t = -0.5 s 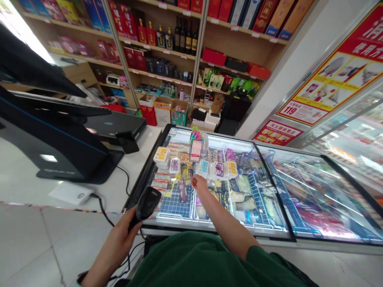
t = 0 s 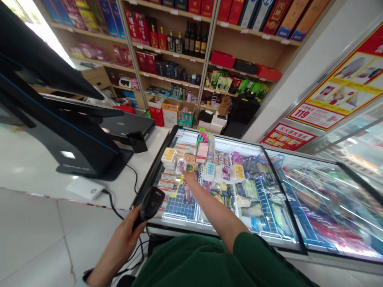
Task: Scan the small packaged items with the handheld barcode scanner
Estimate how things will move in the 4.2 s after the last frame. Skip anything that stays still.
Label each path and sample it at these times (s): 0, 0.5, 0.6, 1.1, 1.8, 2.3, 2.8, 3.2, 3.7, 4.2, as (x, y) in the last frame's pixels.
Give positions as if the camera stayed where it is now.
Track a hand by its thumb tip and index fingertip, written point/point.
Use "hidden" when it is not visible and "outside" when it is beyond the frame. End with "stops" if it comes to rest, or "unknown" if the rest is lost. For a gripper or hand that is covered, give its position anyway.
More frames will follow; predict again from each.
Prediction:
black handheld barcode scanner: (151, 204) (153, 204) (160, 202) (191, 198) (194, 198) (181, 202) (175, 203) (161, 205) (144, 209) (155, 203)
small clear box with purple label: (181, 166) (187, 170) (188, 172) (200, 178) (201, 179) (210, 170) stops
small clear box with red label: hidden hidden (182, 166) (182, 166) (182, 166) (182, 166) (182, 166) (182, 166) (182, 166) (189, 170)
left hand: (145, 220)/(145, 205) (147, 220)/(148, 204) (154, 217)/(155, 201) (185, 213)/(188, 198) (188, 211)/(189, 196) (173, 216)/(176, 200) (168, 218)/(170, 203) (153, 221)/(155, 205) (136, 228)/(137, 212) (149, 219)/(150, 203)
right hand: (182, 170)/(186, 174) (190, 174)/(192, 176) (194, 177)/(195, 177) (210, 186)/(211, 185) (211, 187)/(212, 187) (214, 177)/(215, 179) (209, 182)/(209, 184) (191, 176)/(191, 179) (181, 167)/(183, 169) (192, 174)/(192, 175)

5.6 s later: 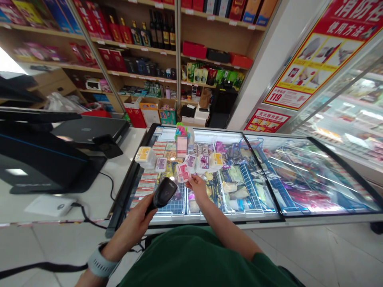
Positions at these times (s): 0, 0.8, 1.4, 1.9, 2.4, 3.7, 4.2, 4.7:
black handheld barcode scanner: (164, 193) (155, 197) (131, 205) (111, 212) (127, 202) (169, 192) (161, 195) (154, 196)
small clear box with red label: (183, 171) (189, 162) (190, 162) (190, 162) (190, 162) (190, 162) hidden hidden
small clear box with purple label: (161, 164) (161, 164) (161, 164) (161, 163) (168, 168) (182, 175) (189, 162) (190, 161)
left hand: (156, 207)/(159, 193) (147, 213)/(149, 197) (122, 221)/(126, 204) (102, 230)/(105, 214) (118, 219)/(120, 203) (159, 206)/(164, 190) (153, 210)/(156, 194) (145, 212)/(148, 196)
right hand: (188, 177)/(190, 176) (192, 168)/(192, 171) (168, 180)/(168, 182) (154, 169)/(163, 165) (168, 172)/(168, 173) (190, 182)/(190, 179) (192, 166)/(193, 169) (192, 170)/(192, 173)

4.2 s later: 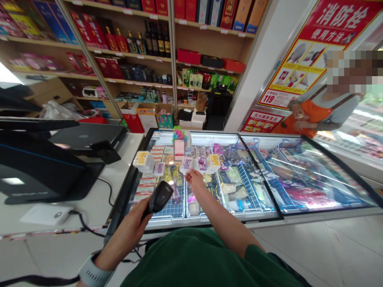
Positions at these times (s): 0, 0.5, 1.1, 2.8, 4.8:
black handheld barcode scanner: (160, 197) (153, 199) (130, 206) (130, 208) hidden
small clear box with purple label: (159, 168) (159, 168) (159, 168) (163, 171) (201, 163)
left hand: (152, 212)/(155, 197) (144, 215)/(147, 199) (121, 223)/(123, 207) (121, 225)/(124, 210) unknown
right hand: (189, 168)/(190, 171) (190, 172)/(190, 174) (167, 182)/(169, 183) (161, 179)/(169, 171) (205, 167)/(206, 170)

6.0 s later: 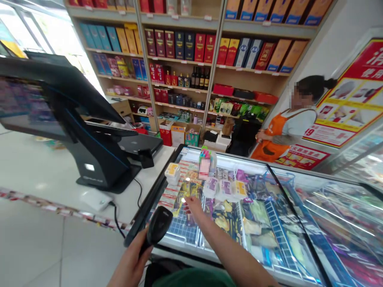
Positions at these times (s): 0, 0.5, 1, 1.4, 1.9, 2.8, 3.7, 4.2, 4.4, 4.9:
black handheld barcode scanner: (159, 226) (136, 228) (152, 220) (178, 217) (188, 217) (180, 216) (158, 217) (143, 220) (145, 219) (163, 215)
small clear box with yellow label: (172, 169) (172, 168) (184, 183) (197, 198) (200, 200) (207, 206) stops
small clear box with blue label: hidden hidden (173, 170) (173, 170) (173, 170) (173, 170) (173, 170) (173, 169) (176, 169) (187, 189)
left hand: (151, 244)/(152, 226) (127, 252)/(129, 236) (142, 241)/(146, 222) (169, 234)/(173, 216) (179, 232)/(183, 215) (171, 233)/(174, 216) (150, 234)/(153, 217) (135, 239)/(137, 222) (136, 237)/(139, 221) (154, 232)/(158, 215)
right hand: (185, 195)/(187, 200) (170, 172)/(175, 176) unknown

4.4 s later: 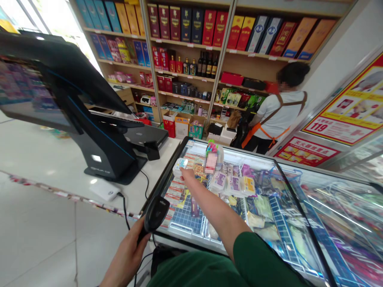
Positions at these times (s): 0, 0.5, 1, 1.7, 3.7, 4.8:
black handheld barcode scanner: (156, 214) (174, 211) (193, 212) (193, 212) (160, 212) (204, 214)
small clear box with blue label: (183, 163) (195, 184) (205, 195) (207, 204) hidden hidden
small clear box with purple label: hidden (182, 166) (182, 166) (182, 166) (181, 167) (213, 200)
left hand: (148, 233)/(150, 216) (166, 229)/(168, 211) (185, 227)/(188, 211) (185, 226)/(188, 210) (151, 229)/(154, 211) (195, 225)/(200, 210)
right hand: (180, 167)/(183, 171) (202, 189)/(201, 189) (213, 202)/(212, 201) (212, 209)/(214, 211) (183, 169)/(185, 172) (220, 206)/(222, 207)

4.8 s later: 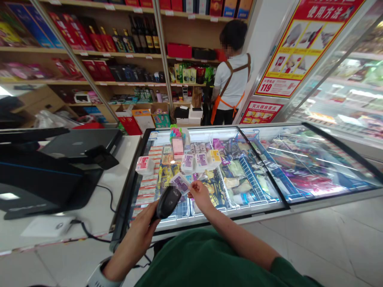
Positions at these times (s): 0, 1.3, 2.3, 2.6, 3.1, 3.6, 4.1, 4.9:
black handheld barcode scanner: (168, 203) (146, 207) (116, 223) (142, 214) (167, 205) (166, 203) (158, 206) (135, 214)
small clear box with purple label: (180, 184) (186, 183) hidden hidden (190, 179) hidden hidden hidden
small clear box with red label: (143, 163) (143, 163) (144, 164) (164, 179) (180, 185) (187, 185) (188, 181) (188, 181)
left hand: (159, 218)/(162, 201) (137, 226)/(139, 208) (107, 247)/(108, 226) (132, 232)/(135, 213) (158, 221)/(162, 203) (159, 218)/(161, 202) (151, 222)/(154, 205) (126, 235)/(128, 216)
right hand: (188, 187)/(191, 187) (184, 191)/(185, 195) (150, 168)/(152, 169) (171, 183)/(174, 182) (188, 191)/(190, 191) (191, 191)/(194, 194) (191, 186)/(196, 189) (157, 180)/(160, 183)

